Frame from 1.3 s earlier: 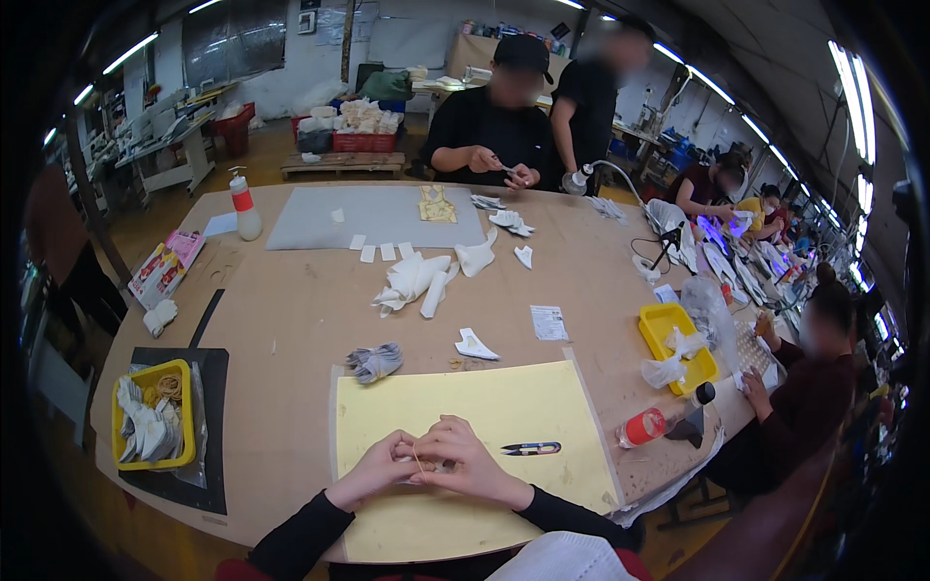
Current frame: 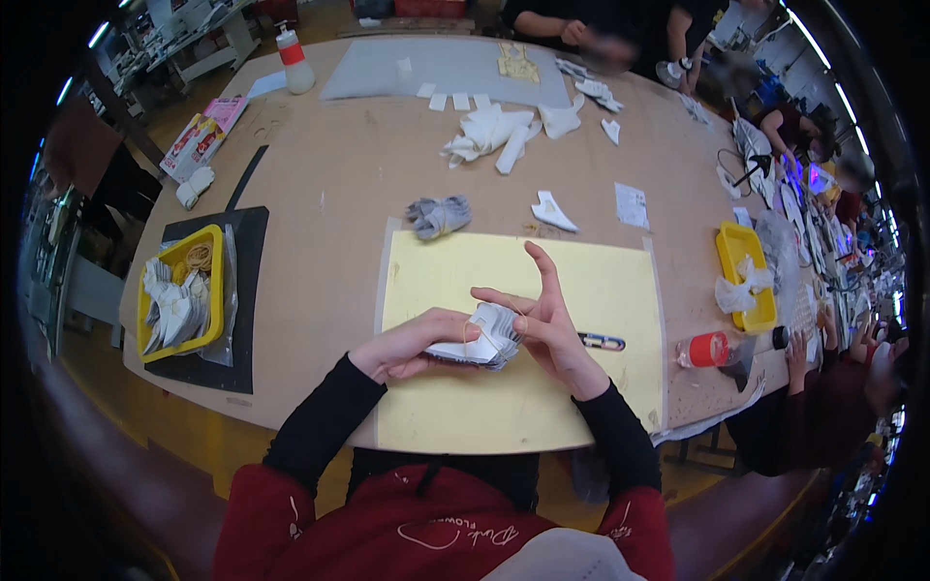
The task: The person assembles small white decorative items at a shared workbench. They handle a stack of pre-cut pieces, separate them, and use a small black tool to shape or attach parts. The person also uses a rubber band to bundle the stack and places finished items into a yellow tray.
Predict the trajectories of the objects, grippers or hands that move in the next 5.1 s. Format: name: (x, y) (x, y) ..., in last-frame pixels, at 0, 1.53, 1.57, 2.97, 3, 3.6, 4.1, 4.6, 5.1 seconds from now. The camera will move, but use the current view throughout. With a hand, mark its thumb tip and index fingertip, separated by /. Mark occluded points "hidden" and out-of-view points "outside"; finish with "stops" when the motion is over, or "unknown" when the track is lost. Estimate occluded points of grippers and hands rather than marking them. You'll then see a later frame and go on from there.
stack of white cut pieces: (480, 338) (345, 306) (310, 305) (173, 317) stops
stack of grey-white cut pieces: (439, 216) (439, 216) (439, 216) (439, 216) (439, 216) (439, 216) (439, 216) (447, 225) (524, 264)
left hand: (478, 327)/(492, 337) (364, 332)/(331, 286) (323, 325)/(289, 284) unknown
right hand: (511, 319)/(526, 244) (535, 291)/(532, 267) (531, 293)/(528, 271) unknown

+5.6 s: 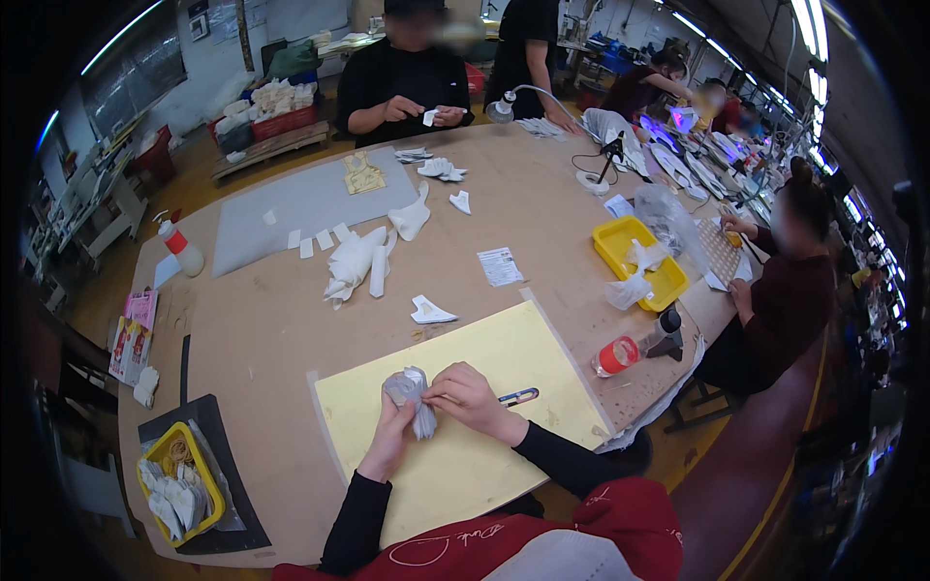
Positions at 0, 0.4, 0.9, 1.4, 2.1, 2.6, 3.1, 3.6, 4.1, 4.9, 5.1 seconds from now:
stack of grey-white cut pieces: (410, 395) (406, 394) (407, 392) (423, 399) (402, 378) (371, 367) (339, 376) (421, 393) (420, 400) (412, 385) (414, 387)
tan rubber band: (418, 398) (419, 395) (420, 392) hidden hidden hidden (510, 321) (501, 330) stops
left hand: (414, 400)/(402, 375) (420, 406)/(392, 371) (414, 411)/(402, 373) (435, 417)/(422, 377) (398, 363)/(417, 353) (364, 358)/(373, 344) (319, 369)/(336, 351) (439, 403)/(417, 367) (433, 414)/(415, 369) (416, 390)/(396, 366) (418, 396)/(399, 367)
right hand: (431, 403)/(432, 395) (432, 395)/(432, 385) (434, 394)/(430, 388) (430, 400)/(433, 398) (432, 420)/(435, 416) (430, 423)/(428, 423) (533, 314)/(537, 305) (438, 409)/(427, 361) (441, 415)/(423, 368) (509, 396)/(506, 376) (528, 407)/(525, 390)

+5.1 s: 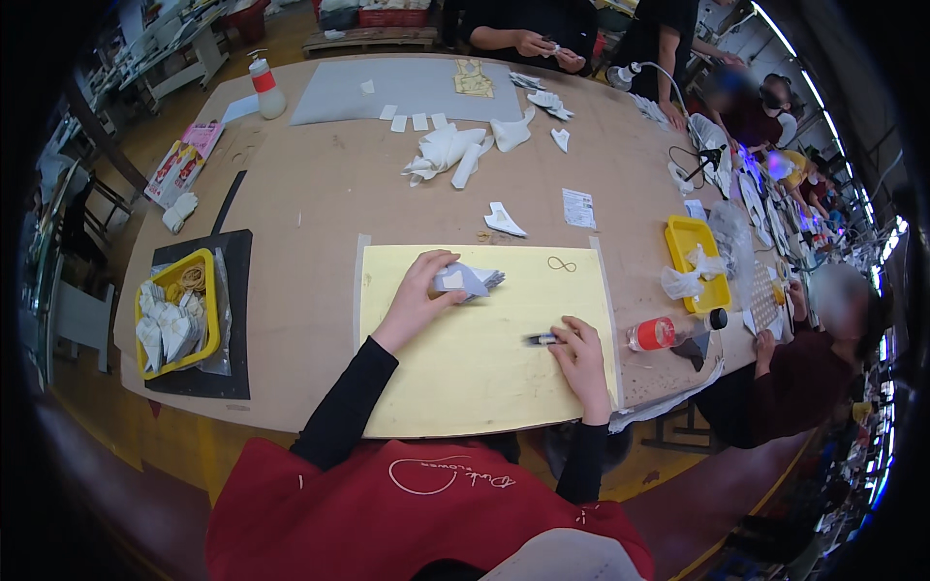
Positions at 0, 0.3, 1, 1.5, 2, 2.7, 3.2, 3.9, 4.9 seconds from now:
black thread snips: (546, 340) (554, 312) (512, 226) (594, 305) (514, 361) (503, 353) (473, 371) (481, 366) (472, 365)
white cut piece: (503, 221) (503, 221) (528, 256) (550, 289) (483, 317) stops
white cut piece: hidden hidden hidden (481, 343) (469, 371) (452, 372) (437, 370) (443, 367) (433, 356)
white cut piece: hidden hidden hidden (488, 313) hidden hidden (475, 354) stops
left hand: (462, 294)/(454, 261) (456, 298)/(453, 268) (442, 271)/(441, 261) (463, 343)/(470, 329) (466, 382)/(470, 369) (457, 373)/(458, 352) (454, 371)/(451, 353) (452, 369)/(451, 351) (446, 357)/(448, 340)
right hand: (555, 348)/(559, 330) (551, 324)/(560, 308) (509, 230)/(516, 226) (567, 301)/(567, 289) (490, 367)/(487, 358) (502, 359)/(487, 343) (476, 381)/(469, 358) (484, 372)/(473, 351) (479, 364)/(459, 349)

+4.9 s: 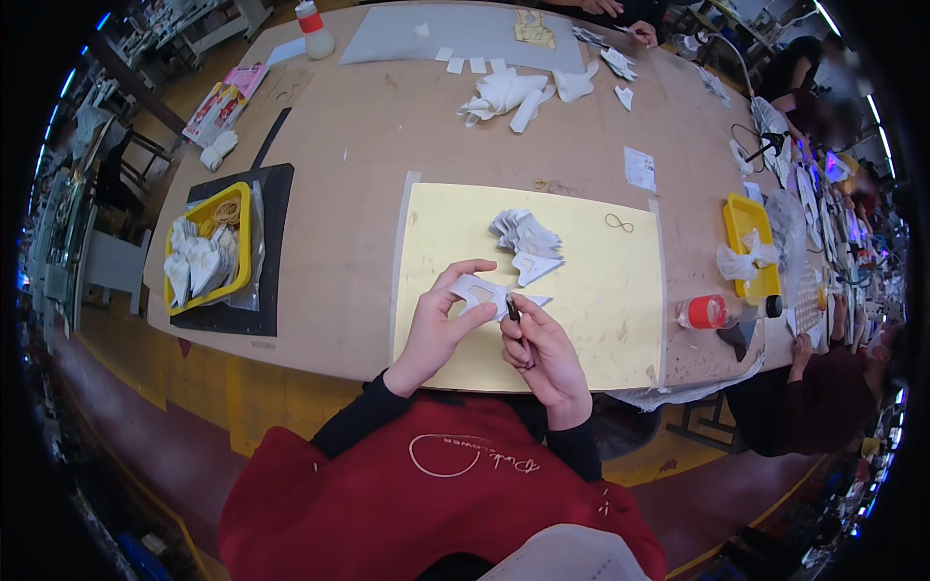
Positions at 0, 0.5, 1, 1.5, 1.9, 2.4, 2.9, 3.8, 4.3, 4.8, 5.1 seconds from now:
black thread snips: (516, 318) (480, 332) (562, 309) (553, 336) (536, 309) (541, 312) (522, 338) (513, 332) stops
white cut piece: (481, 295) (468, 286) (433, 288) stops
white cut piece: (532, 301) (532, 301) (519, 305) (508, 324) (497, 309) (465, 287) (472, 302) (486, 320) (484, 318) (485, 318) (489, 298)
left hand: (490, 306)/(494, 287) (473, 297)/(466, 282) (509, 319)/(498, 283) (502, 336)/(498, 324) (500, 329)/(511, 302) (477, 303)/(483, 286) (485, 321)/(491, 306) (484, 328)/(501, 319) (483, 329)/(497, 320) (480, 330)/(495, 316) (487, 316)/(497, 304)
right hand: (524, 318)/(504, 299) (476, 344)/(459, 317) (555, 321)/(559, 290) (522, 339)/(525, 331) (513, 312)/(505, 318) (539, 320)/(534, 292) (502, 336)/(505, 310) (505, 353)/(504, 332) (504, 350)/(505, 332) (503, 345)/(503, 329) (514, 331)/(505, 311)

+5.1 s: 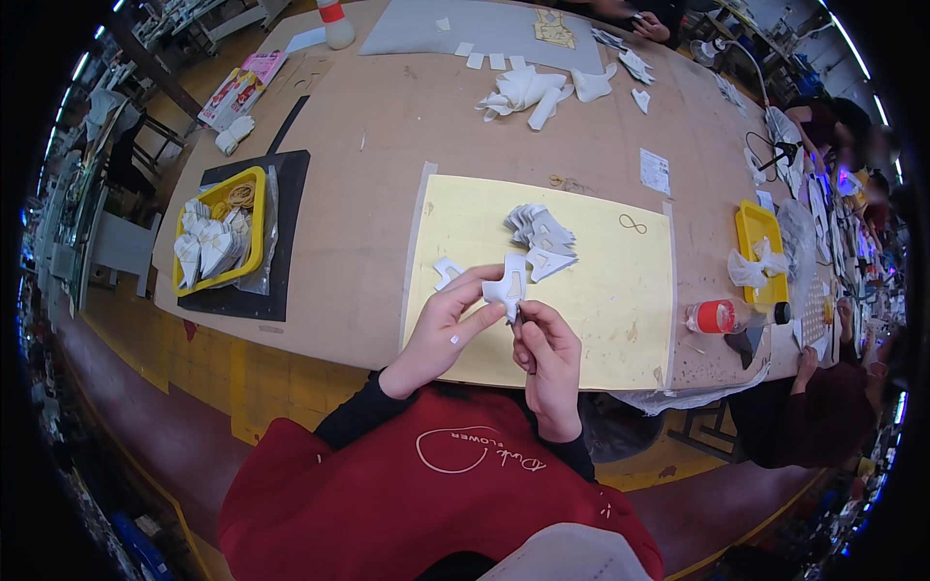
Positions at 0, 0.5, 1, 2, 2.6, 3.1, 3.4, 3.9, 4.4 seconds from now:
black thread snips: (519, 322) (482, 320) (570, 267) (545, 314) (520, 322) (519, 325) (518, 313) (506, 330) (505, 338)
white cut piece: (548, 263) (548, 263) (548, 262) (492, 295) (488, 296) (489, 298) (490, 299) (495, 281) (486, 281)
white cut piece: (506, 288) (502, 281) (461, 274) stops
left hand: (500, 308)/(510, 296) (490, 295)/(478, 293) (447, 277)/(432, 248) (494, 318)/(502, 304) (483, 315)/(490, 300) (484, 317)/(490, 302) (489, 317)/(497, 301) (489, 300)/(489, 288) (482, 298)/(473, 295)
right hand: (526, 325)/(518, 304) (483, 338)/(475, 319) (554, 279)/(572, 259) (522, 318)/(520, 299) (513, 333)/(519, 295) (511, 336)/(517, 300) (513, 333)/(513, 304) (507, 343)/(500, 317) (504, 348)/(497, 316)

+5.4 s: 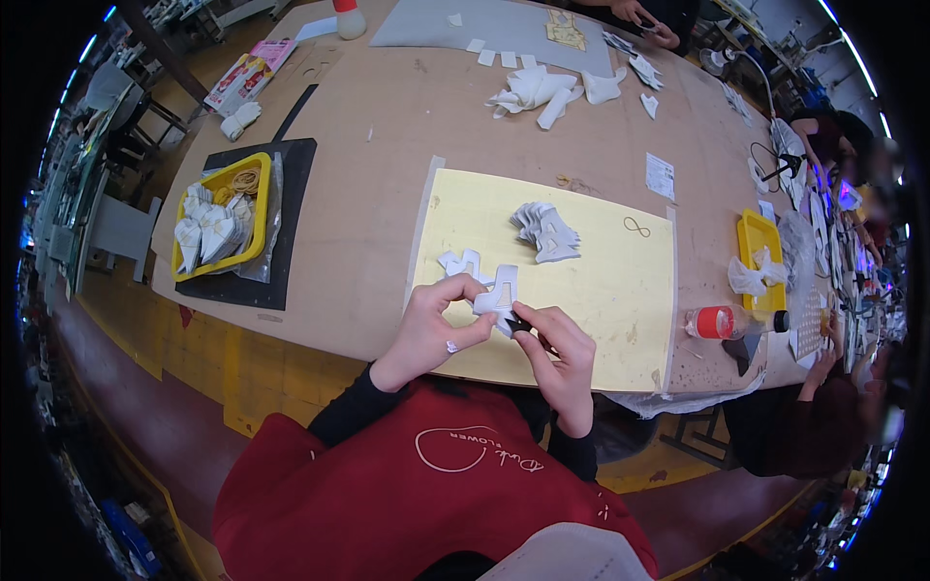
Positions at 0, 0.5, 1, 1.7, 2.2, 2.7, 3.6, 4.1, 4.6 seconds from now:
black thread snips: (520, 324) (531, 311) (575, 253) (564, 306) (566, 296) (525, 316) (523, 314) (519, 315) (515, 301)
white cut piece: (498, 298) (505, 297) (460, 274) (461, 266) (461, 266) (461, 266) hidden hidden hidden
white cut piece: hidden hidden hidden (506, 295) (501, 278) (500, 282) (492, 284) stops
left hand: (491, 318)/(483, 308) (493, 314)/(484, 305) (441, 287)/(436, 269) (509, 314)/(513, 306) (519, 307)/(522, 296) (505, 316)/(504, 300) (506, 314)/(497, 297) stops
right hand: (518, 334)/(518, 306) (531, 326)/(529, 304) (562, 264)/(573, 250) (539, 311)/(537, 315) (542, 302)/(549, 270) (527, 323)/(523, 296) (521, 320)/(523, 296) (519, 321)/(518, 298) (518, 320)/(512, 300)

